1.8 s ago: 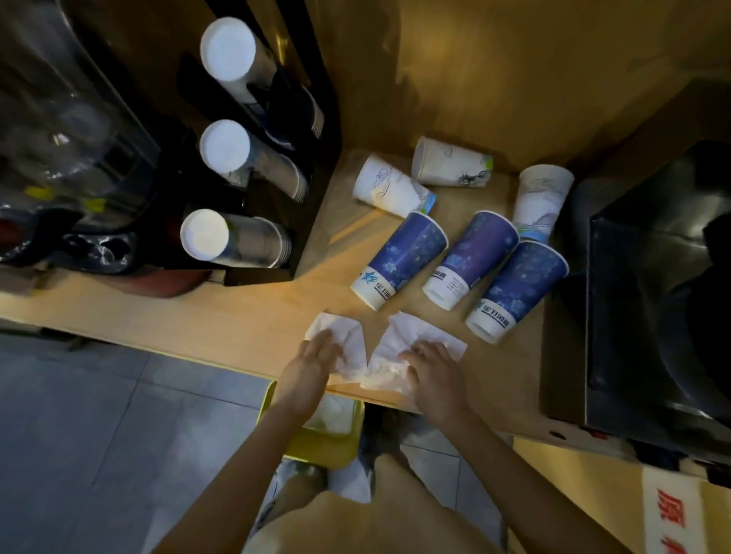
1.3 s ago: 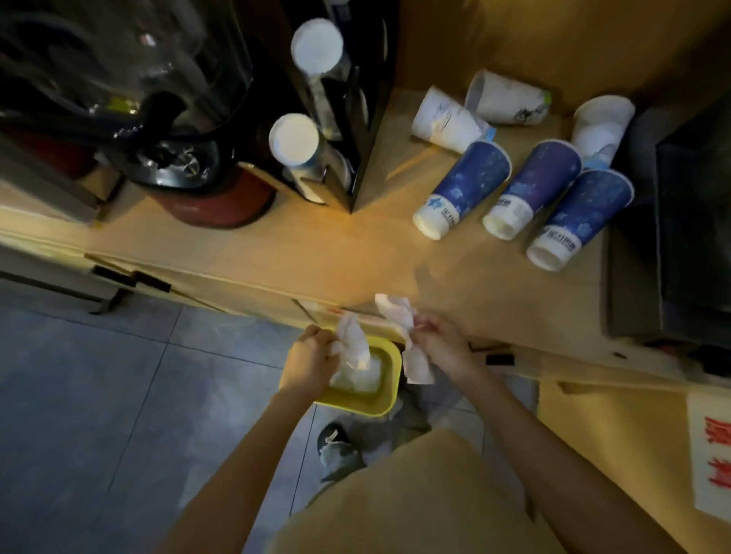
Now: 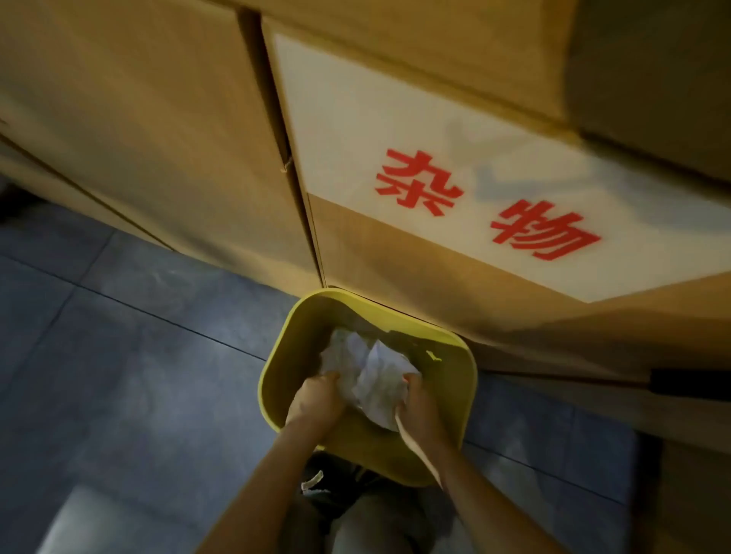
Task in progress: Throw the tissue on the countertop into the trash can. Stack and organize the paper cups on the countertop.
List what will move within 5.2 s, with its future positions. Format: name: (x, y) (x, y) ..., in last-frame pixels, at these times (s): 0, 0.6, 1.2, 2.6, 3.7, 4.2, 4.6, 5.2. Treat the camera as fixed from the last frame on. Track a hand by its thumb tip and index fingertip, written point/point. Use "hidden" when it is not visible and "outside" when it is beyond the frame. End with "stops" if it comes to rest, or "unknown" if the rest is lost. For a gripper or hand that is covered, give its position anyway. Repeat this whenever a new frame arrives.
left hand: (344, 391)/(340, 379) (515, 202)/(462, 239) unknown
right hand: (401, 397)/(402, 376) (729, 267)/outside unknown

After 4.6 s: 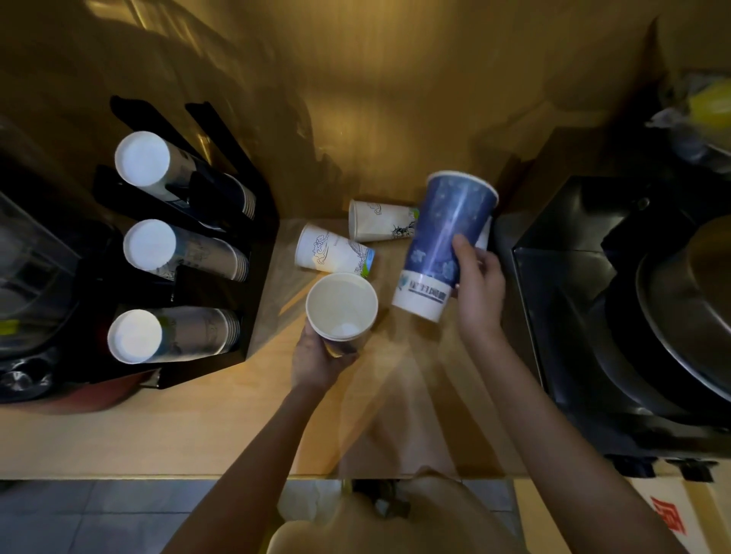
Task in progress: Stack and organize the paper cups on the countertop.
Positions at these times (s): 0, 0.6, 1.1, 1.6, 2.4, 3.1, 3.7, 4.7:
blue paper cup: (342, 345) (341, 344) (340, 345) (408, 336) (481, 329) (469, 321) stops
purple-blue paper cup: (342, 307) (342, 333) hidden hidden hidden hidden hidden hidden
blue paper cup: (445, 244) (332, 288) (342, 306) (419, 290) (508, 299) (510, 292) stops
white printed paper cup: (333, 252) (333, 252) (333, 252) (333, 252) (333, 252) (333, 252) (341, 257) (293, 231)
white printed paper cup: (466, 243) (466, 243) (466, 243) (466, 243) (466, 243) (466, 243) (457, 242) (355, 289)
left hand: (356, 358)/(320, 316) (358, 355)/(322, 313) (364, 363)/(326, 317) (426, 329)/(400, 260) (503, 339)/(489, 277) (344, 266)/(351, 208) (322, 258)/(328, 219) (313, 249)/(275, 173)
right hand: (455, 239)/(459, 244) (343, 328)/(363, 272) (336, 341)/(366, 268) (415, 326)/(434, 259) (508, 269)/(522, 255) (446, 219)/(486, 199) (440, 230)/(484, 215) (352, 321)/(370, 260)

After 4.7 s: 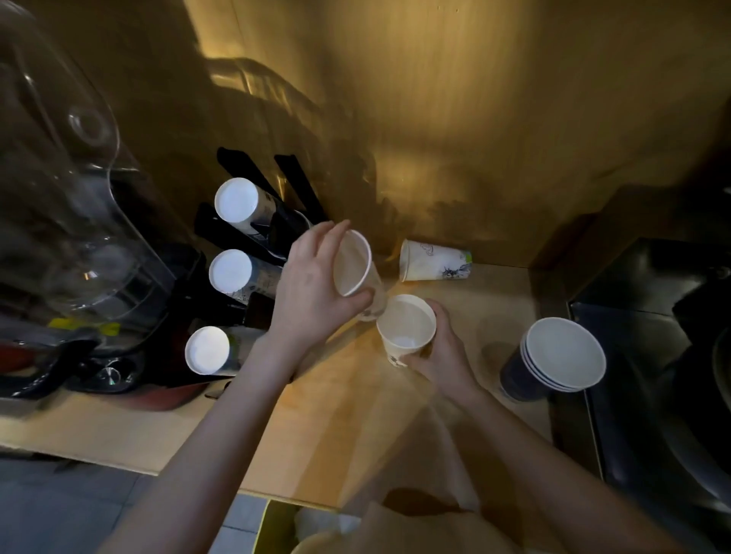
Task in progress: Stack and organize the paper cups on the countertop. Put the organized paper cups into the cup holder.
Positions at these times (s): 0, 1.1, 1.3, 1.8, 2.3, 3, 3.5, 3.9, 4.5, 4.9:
white printed paper cup: (356, 272) (413, 322) (416, 323) (417, 322) (415, 322) (401, 325) hidden hidden hidden hidden
white printed paper cup: (405, 329) (414, 344) hidden hidden hidden hidden hidden hidden (359, 251) (287, 207)
white paper cup with dark drawing: (434, 262) (434, 262) (434, 262) (423, 261) (418, 262) (430, 279) (408, 319) (408, 321) (383, 306) hidden
left hand: (373, 291)/(347, 220) (416, 360)/(410, 316) (415, 360)/(410, 312) (421, 356)/(414, 285) (419, 358)/(415, 288) (421, 356)/(402, 293) (427, 353)/(393, 300) (420, 358)/(391, 301) (358, 299)/(396, 252) (273, 311)/(305, 247)
right hand: (399, 360)/(422, 302) (426, 346)/(421, 319) (441, 307)/(433, 305) (425, 274)/(422, 234) (414, 281)/(418, 238) (419, 290)/(458, 231) (395, 345)/(428, 291) (411, 321)/(427, 303) (387, 235)/(368, 310) (292, 227)/(288, 242)

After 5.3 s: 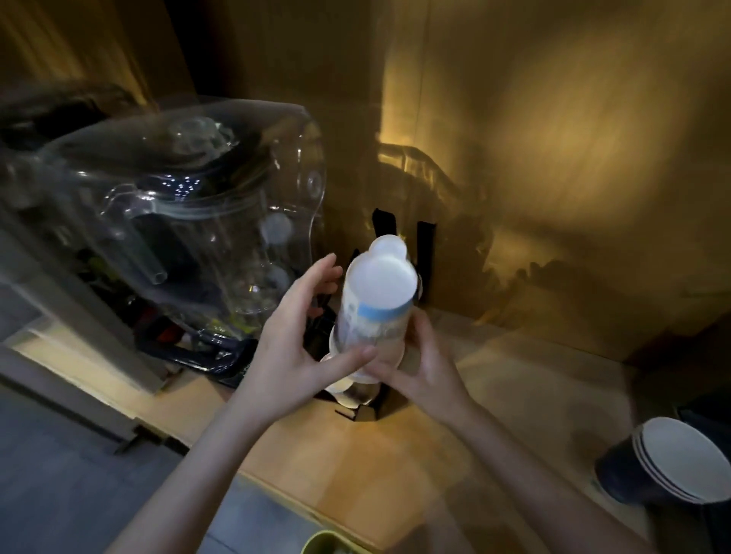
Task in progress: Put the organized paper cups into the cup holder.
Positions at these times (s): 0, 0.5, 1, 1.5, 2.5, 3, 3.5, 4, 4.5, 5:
blue paper cup: (626, 472) (626, 472) (626, 472) (626, 472) (626, 472) (640, 486) (600, 412) (494, 316) (443, 267) (381, 200)
blue paper cup: (685, 459) (685, 459) (685, 459) (685, 459) (685, 459) (681, 457) (623, 405) (502, 400) hidden hidden
white printed paper cup: (375, 308) (321, 368) (338, 373) stops
left hand: (375, 348)/(339, 251) (320, 397)/(297, 337) (338, 396)/(325, 344) (343, 394)/(330, 343) (628, 449)/(634, 390) (656, 453)/(627, 446) (592, 368)/(601, 432) (514, 372)/(494, 336) (441, 326)/(418, 255) (398, 215)/(369, 137)
right hand: (364, 366)/(388, 303) (320, 404)/(342, 338) (338, 392)/(348, 355) (343, 381)/(351, 363) (680, 459)/(708, 431) (725, 486)/(707, 491) (667, 434)/(676, 416) (562, 369)/(552, 359) (414, 316)/(429, 264) (364, 248)/(391, 206)

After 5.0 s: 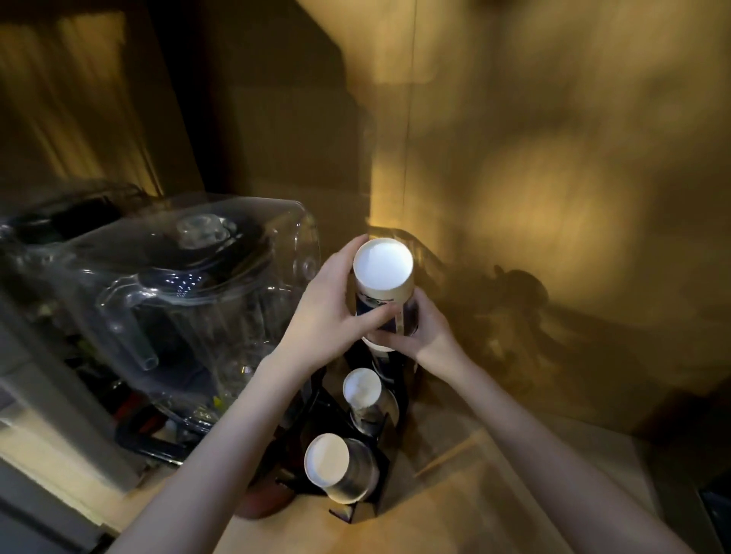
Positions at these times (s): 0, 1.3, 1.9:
blue paper cup: (384, 291) (392, 330) (397, 328)
left hand: (401, 312)/(372, 241) (405, 341)/(391, 293) (407, 340)/(391, 293)
right hand: (368, 340)/(394, 296) (401, 346)/(411, 319) (414, 342)/(413, 322)

